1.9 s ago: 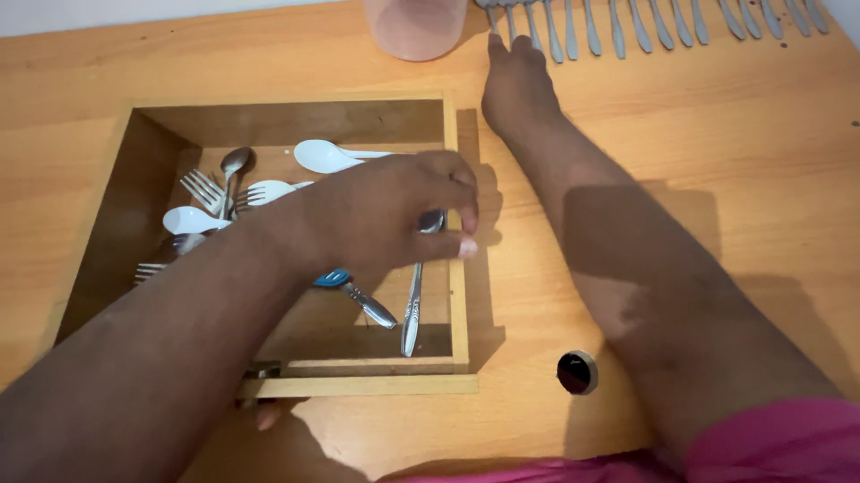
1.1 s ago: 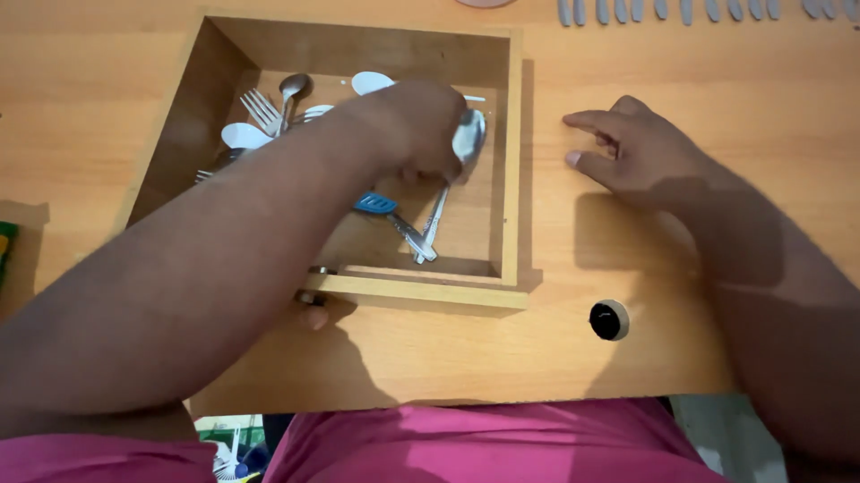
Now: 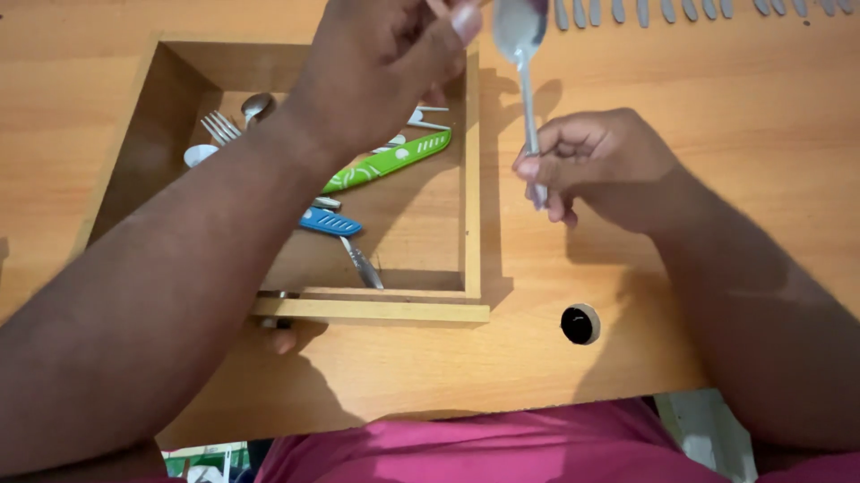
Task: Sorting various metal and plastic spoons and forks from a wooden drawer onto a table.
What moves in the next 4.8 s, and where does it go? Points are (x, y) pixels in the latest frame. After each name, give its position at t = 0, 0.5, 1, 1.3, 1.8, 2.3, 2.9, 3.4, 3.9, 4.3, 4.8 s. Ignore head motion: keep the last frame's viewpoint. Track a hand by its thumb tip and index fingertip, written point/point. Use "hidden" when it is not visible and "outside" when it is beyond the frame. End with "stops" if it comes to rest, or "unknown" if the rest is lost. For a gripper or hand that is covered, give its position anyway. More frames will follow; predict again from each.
wooden drawer: (296, 174) (296, 174) (296, 174) (296, 174) (296, 174) (296, 174) (296, 174) (296, 174) (320, 201) (395, 203) (450, 216)
large metal spoon: (528, 101) (554, 110) (547, 119) (530, 106) (498, 38) (492, 3) (495, 10) (466, 27) stops
left hand: (465, 25)/(460, 43) (436, 126)/(428, 120) (424, 133)/(415, 117) (421, 139)/(418, 125) (416, 138)/(413, 130) (409, 142)/(415, 135) (403, 120)/(412, 114) (336, 101)/(349, 107) (151, 153)/(163, 115) (189, 199)/(222, 158) (337, 240)/(351, 212)
right hand: (528, 172)/(526, 175) (573, 163)/(573, 166) (579, 171)/(578, 131) (565, 166)/(555, 172) (517, 97)/(510, 92) (510, 49)/(501, 40) (509, 55)/(500, 46) (517, 158)/(508, 112) (535, 225)/(499, 169) (579, 210)/(584, 214) (623, 179)/(615, 173)

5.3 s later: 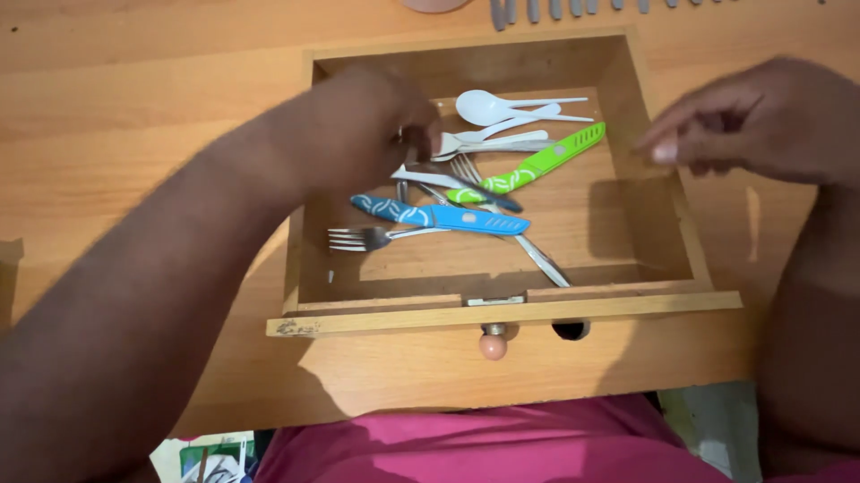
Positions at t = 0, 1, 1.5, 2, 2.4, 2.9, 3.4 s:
metal fork: (460, 184) (674, 55) outside outside outside outside outside
left hand: (398, 144)/(424, 150) (453, 201)/(402, 211) (440, 201)/(400, 223) (444, 200)/(408, 221) (440, 207)/(404, 230) stops
right hand: (668, 157)/(654, 153) (674, 168)/(666, 170) outside outside outside outside outside

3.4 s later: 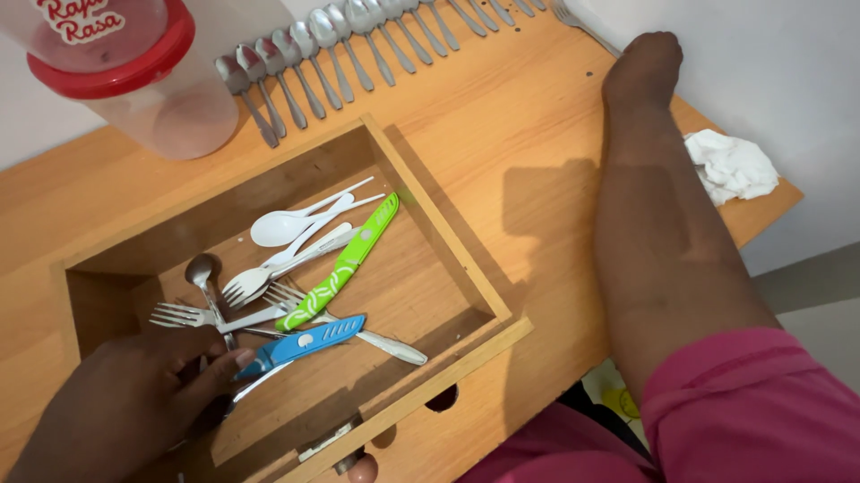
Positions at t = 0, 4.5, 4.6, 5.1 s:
metal fork: (591, 34) hidden hidden (574, 35)
metal fork: (293, 263) (220, 211) (246, 206) (305, 189)
left hand: (236, 361)/(212, 394) (137, 187)/(130, 190) (153, 180)/(142, 184) (200, 238)/(172, 209)
right hand: (642, 59)/(631, 64) (439, 87)/(434, 81) (398, 156)/(384, 146) (339, 292)/(347, 295)

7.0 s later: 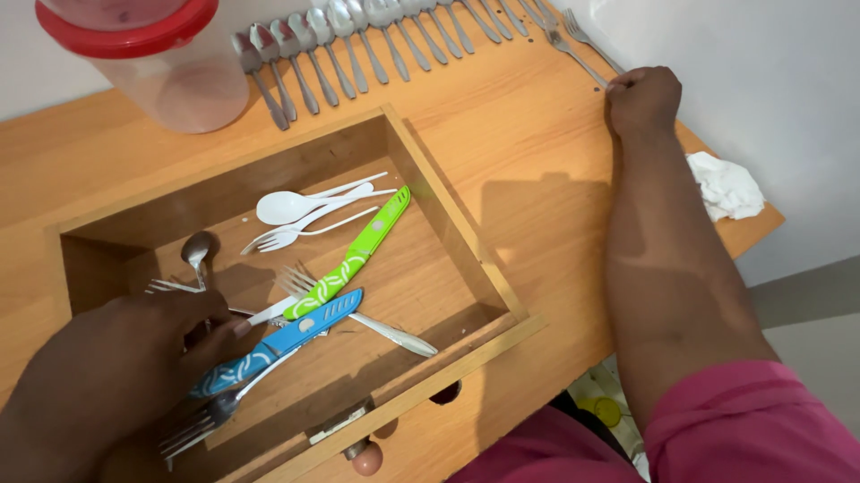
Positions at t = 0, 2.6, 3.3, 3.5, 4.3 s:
metal fork: (245, 390) (187, 399) (321, 208) (352, 166) (552, 83)
left hand: (236, 336)/(220, 342) (121, 328)/(152, 309) (139, 238)/(127, 248) (206, 326)/(204, 329) (226, 341)/(220, 338)
right hand: (619, 92)/(612, 92) (519, 95)/(504, 75) (405, 267)/(400, 258) (424, 237)/(418, 228) (577, 127)/(570, 127)

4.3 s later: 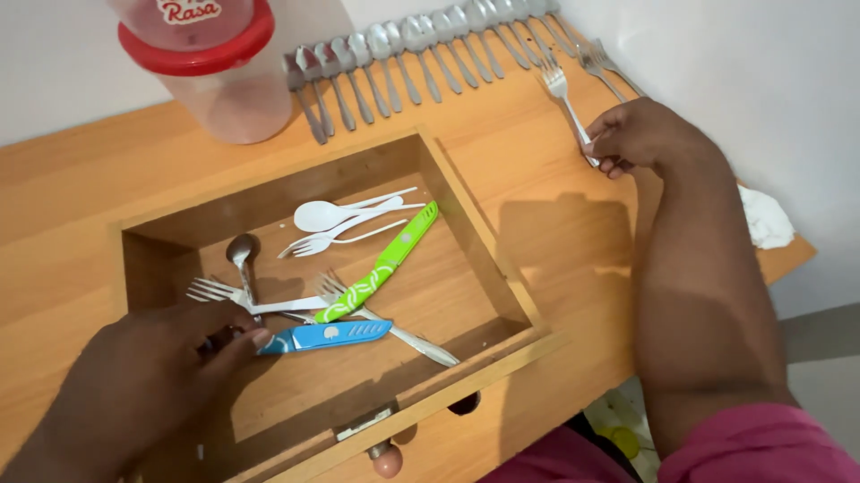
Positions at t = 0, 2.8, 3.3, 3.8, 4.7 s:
metal fork: (571, 110) hidden hidden (585, 89) (585, 89)
metal fork: (258, 303) (258, 303) (198, 216) (345, 214) (534, 103)
left hand: (251, 347)/(245, 344) (182, 254)/(196, 254) (153, 189)/(158, 182) (236, 167)/(223, 155) (260, 320)/(264, 311)

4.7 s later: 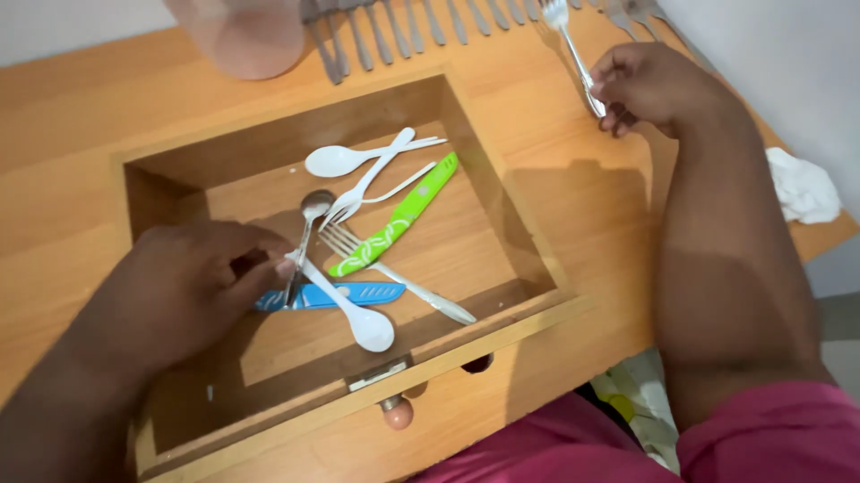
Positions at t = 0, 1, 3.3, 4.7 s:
metal fork: (575, 54) (619, 48) hidden (608, 53)
metal fork: (394, 276) (394, 276) (394, 276) (402, 109)
left hand: (278, 269)/(282, 260) (284, 274)/(289, 263) (313, 246)/(304, 267) (232, 63)/(212, 96)
right hand: (604, 88)/(595, 89) (651, 92)/(649, 91) (641, 46)/(647, 45) (426, 216)/(419, 198)

